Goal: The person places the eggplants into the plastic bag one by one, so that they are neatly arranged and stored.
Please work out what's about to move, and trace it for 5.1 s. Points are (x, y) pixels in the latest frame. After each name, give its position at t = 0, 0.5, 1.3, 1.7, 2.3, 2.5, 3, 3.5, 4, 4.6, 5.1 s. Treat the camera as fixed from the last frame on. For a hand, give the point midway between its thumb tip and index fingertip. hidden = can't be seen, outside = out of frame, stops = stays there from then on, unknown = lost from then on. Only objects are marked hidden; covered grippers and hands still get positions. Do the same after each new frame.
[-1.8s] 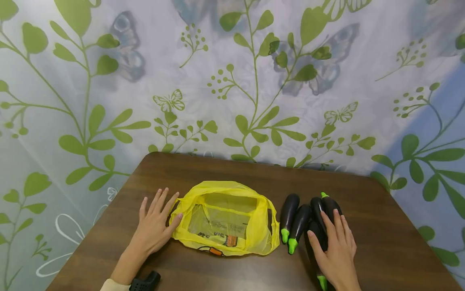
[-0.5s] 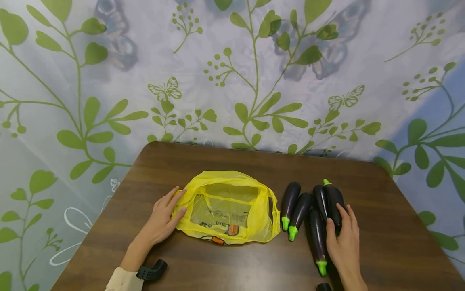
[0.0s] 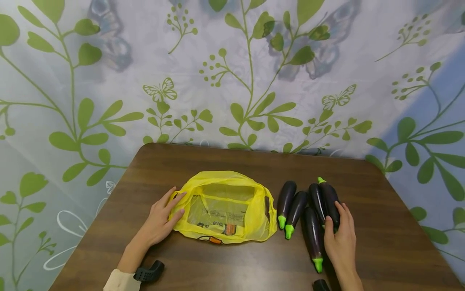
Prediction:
dark purple eggplant with green stem: (330, 202) (332, 200) (328, 198) stops

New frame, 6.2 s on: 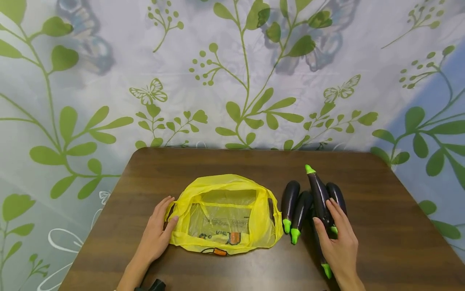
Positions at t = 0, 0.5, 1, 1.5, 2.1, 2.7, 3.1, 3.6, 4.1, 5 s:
dark purple eggplant with green stem: (320, 196) (311, 196) (288, 198) (271, 201) (257, 209) (242, 214) (234, 216) (226, 217) (222, 216) (212, 214)
right hand: (325, 211) (317, 211) (296, 213) (281, 216) (265, 222) (252, 226) (243, 227) (233, 226) (227, 224) (213, 221)

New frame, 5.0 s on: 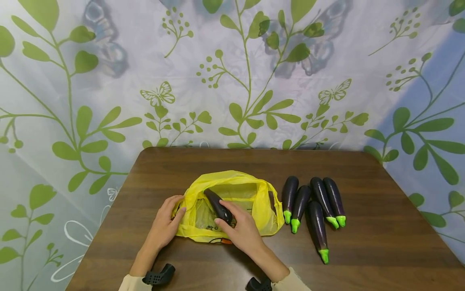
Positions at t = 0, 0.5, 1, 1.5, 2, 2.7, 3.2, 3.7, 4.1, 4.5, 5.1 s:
dark purple eggplant with green stem: (217, 205) (211, 207) (204, 209) (200, 211) stops
right hand: (219, 211) (212, 214) stops

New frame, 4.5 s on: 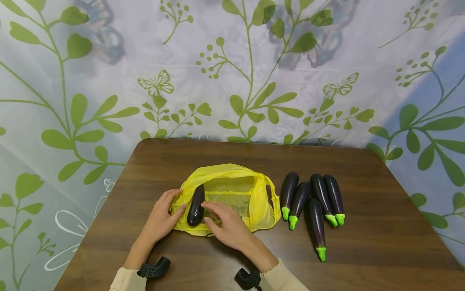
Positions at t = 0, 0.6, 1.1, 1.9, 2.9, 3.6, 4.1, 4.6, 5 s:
right hand: (205, 213) (206, 211) (209, 210) (218, 204) (236, 193) (253, 183) (269, 174) (280, 171) (290, 169)

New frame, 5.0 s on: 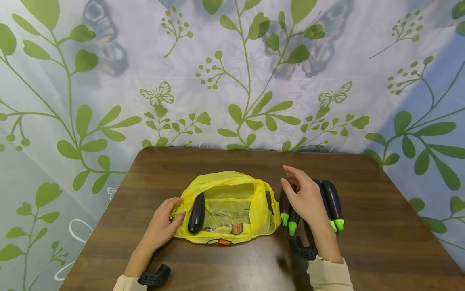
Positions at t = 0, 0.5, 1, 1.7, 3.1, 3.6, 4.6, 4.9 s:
dark purple eggplant with green stem: (323, 200) hidden hidden hidden (320, 193) (318, 195) (319, 192) (320, 188)
right hand: (287, 174) (296, 173) (306, 174) (318, 175) (322, 188) (322, 190) (322, 187) (323, 183)

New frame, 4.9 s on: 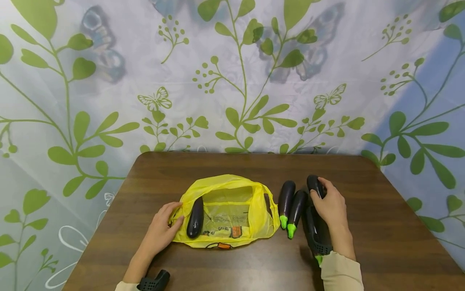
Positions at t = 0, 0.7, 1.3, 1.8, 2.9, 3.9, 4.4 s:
dark purple eggplant with green stem: (318, 189) (317, 183) (316, 180) (311, 178) (295, 178) (280, 179) (274, 181)
right hand: (321, 184) (321, 177) (320, 174) (314, 173) (298, 173) (282, 177) (277, 178)

